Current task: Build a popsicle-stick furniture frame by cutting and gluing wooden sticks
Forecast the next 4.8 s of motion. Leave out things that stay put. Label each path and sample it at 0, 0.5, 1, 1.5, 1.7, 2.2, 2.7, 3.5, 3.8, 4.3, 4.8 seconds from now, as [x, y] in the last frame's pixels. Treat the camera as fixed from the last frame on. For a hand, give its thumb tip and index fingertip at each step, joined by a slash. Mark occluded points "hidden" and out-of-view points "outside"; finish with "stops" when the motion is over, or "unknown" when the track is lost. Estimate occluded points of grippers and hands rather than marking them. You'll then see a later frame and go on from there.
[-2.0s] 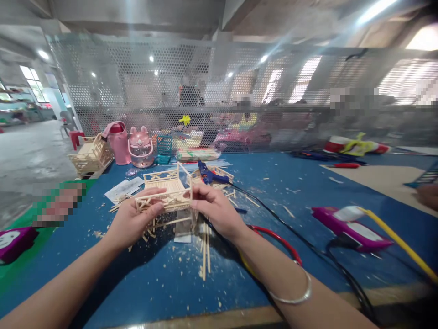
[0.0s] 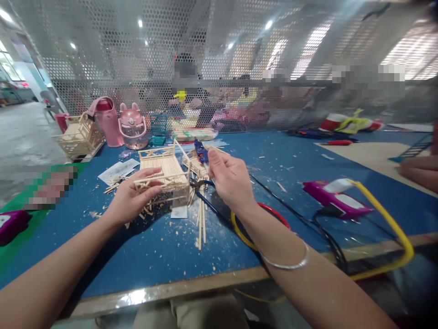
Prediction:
wooden stick furniture frame: [165, 178] [166, 176] [165, 175] [165, 176] [165, 175] [165, 175] [164, 174] [163, 175] [165, 176] [168, 175] [170, 171]
left hand: [163, 189]/[165, 178] [166, 192]/[167, 184] [167, 192]/[168, 191] [167, 192]/[168, 192] [166, 192]/[167, 192] [167, 192]/[167, 192] [166, 191]/[167, 191] [159, 187]/[159, 175] [155, 183]/[156, 173] [172, 184]/[171, 188] [156, 169]/[160, 173]
right hand: [209, 148]/[215, 174] [190, 185]/[189, 176] [184, 186]/[182, 184] [184, 186]/[183, 185] [185, 186]/[181, 185] [189, 182]/[182, 184] [187, 182]/[186, 176] [205, 159]/[201, 165] [204, 167]/[198, 169] [194, 186]/[190, 184] [187, 189]/[184, 164]

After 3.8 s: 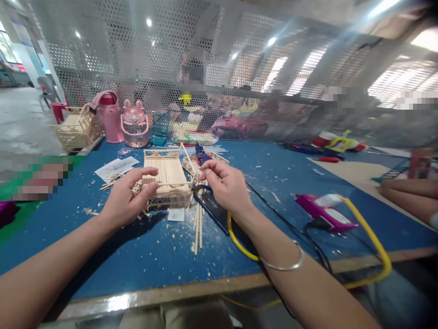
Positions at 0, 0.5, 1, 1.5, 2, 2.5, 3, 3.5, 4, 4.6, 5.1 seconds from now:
wooden stick furniture frame: [167, 177] [170, 176] [173, 172] [173, 173] [173, 174] [176, 173] [178, 169] [181, 169] [183, 177] [183, 179] [181, 172]
left hand: [156, 183]/[157, 173] [174, 186]/[171, 190] [160, 170]/[162, 173] [164, 175]/[166, 178] [165, 174]/[166, 179] [162, 177]/[167, 180] [162, 175]/[157, 160] [167, 177]/[170, 172] [168, 180]/[172, 177] [168, 180]/[171, 176] [165, 177]/[168, 171]
right hand: [206, 172]/[199, 173] [194, 189]/[191, 187] [190, 192]/[189, 167] [171, 198]/[181, 168] [172, 199]/[180, 170] [191, 190]/[194, 170] [198, 172]/[203, 185] [203, 183]/[208, 162] [214, 180]/[204, 176] [221, 176]/[212, 173] [237, 158]/[235, 169]

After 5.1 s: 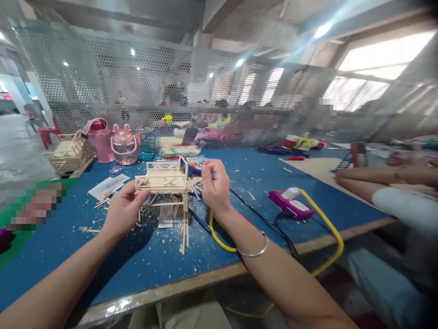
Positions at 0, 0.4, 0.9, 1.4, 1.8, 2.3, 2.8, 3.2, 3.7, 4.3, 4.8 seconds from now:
wooden stick furniture frame: [164, 183] [159, 176] [149, 174] [140, 171] [146, 171] [139, 172] [140, 174] [141, 174] [133, 163] stops
dark-handled cutting pliers: [198, 212] [198, 212] [198, 212] [198, 212] [198, 212] [196, 185] [214, 203] [217, 195] stops
bunch of long wooden sticks: [185, 231] [185, 231] [185, 231] [185, 231] [185, 231] [185, 231] [185, 231] [173, 226] [144, 216] stops
right hand: [205, 167]/[205, 176] [200, 170]/[200, 171] [204, 166]/[203, 163] [180, 179]/[182, 174] [187, 191]/[193, 187] [200, 187]/[203, 195] [222, 206]/[226, 210] [178, 202]/[174, 201] [195, 205]/[186, 199] [181, 184]/[181, 181] [192, 181]/[187, 179]

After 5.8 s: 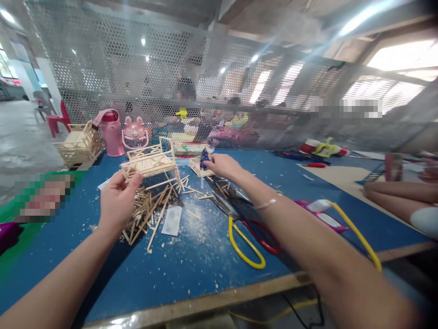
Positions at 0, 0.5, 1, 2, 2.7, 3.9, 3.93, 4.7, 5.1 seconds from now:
dark-handled cutting pliers: [236, 199] [237, 201] [245, 205] [237, 212] stops
right hand: [204, 165]/[210, 169] [235, 189]/[225, 185] [240, 216]/[245, 201] [245, 197]/[241, 194] [214, 181]/[215, 180] [201, 176]/[198, 178] [200, 177]/[198, 178] [210, 188]/[202, 179] [196, 187]/[186, 185]

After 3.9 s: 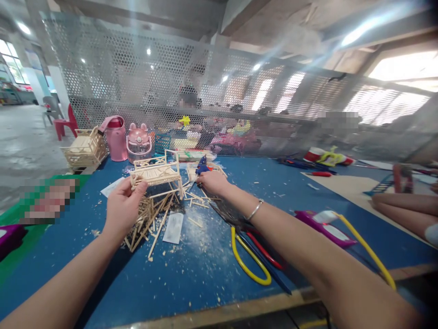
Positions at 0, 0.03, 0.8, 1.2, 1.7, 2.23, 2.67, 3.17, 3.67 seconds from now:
wooden stick furniture frame: [157, 175] [158, 176] [153, 173] [154, 173] [152, 172] [150, 168] [147, 168] stops
scissors with yellow and red handles: [241, 236] [241, 236] [241, 236] [241, 236] [243, 247] [247, 231] stops
left hand: [148, 181]/[148, 176] [148, 180]/[147, 176] [144, 177]/[142, 173] [144, 178]/[142, 173] [142, 177]/[141, 173] [140, 175]/[139, 171] stops
right hand: [203, 183]/[200, 184] [202, 183]/[200, 185] [212, 195]/[204, 186] [198, 194]/[188, 192] [215, 232]/[213, 207] [200, 221]/[200, 199] [176, 198]/[171, 184] [185, 188]/[176, 182] [176, 223]/[175, 221]

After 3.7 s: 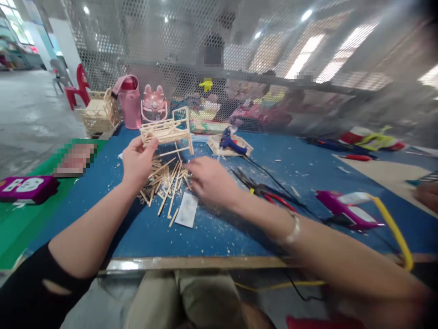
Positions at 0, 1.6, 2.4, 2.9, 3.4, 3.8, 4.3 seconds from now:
wooden stick furniture frame: [166, 132] [178, 84] [163, 123] [162, 127] [168, 134] stops
small white packet: [187, 209] [187, 209] [187, 209] [187, 209] [187, 209] [189, 211] [181, 188]
left hand: [157, 139]/[156, 137] [165, 87]/[163, 90] [149, 134]/[149, 132] [149, 135]/[148, 133] [157, 140]/[154, 137] [157, 142]/[154, 136] [160, 142]/[157, 138]
right hand: [194, 189]/[192, 188] [128, 203]/[121, 200] [196, 159]/[197, 154] [212, 184]/[198, 170] [176, 180]/[168, 176] [188, 229]/[187, 195] [184, 183]/[185, 173]

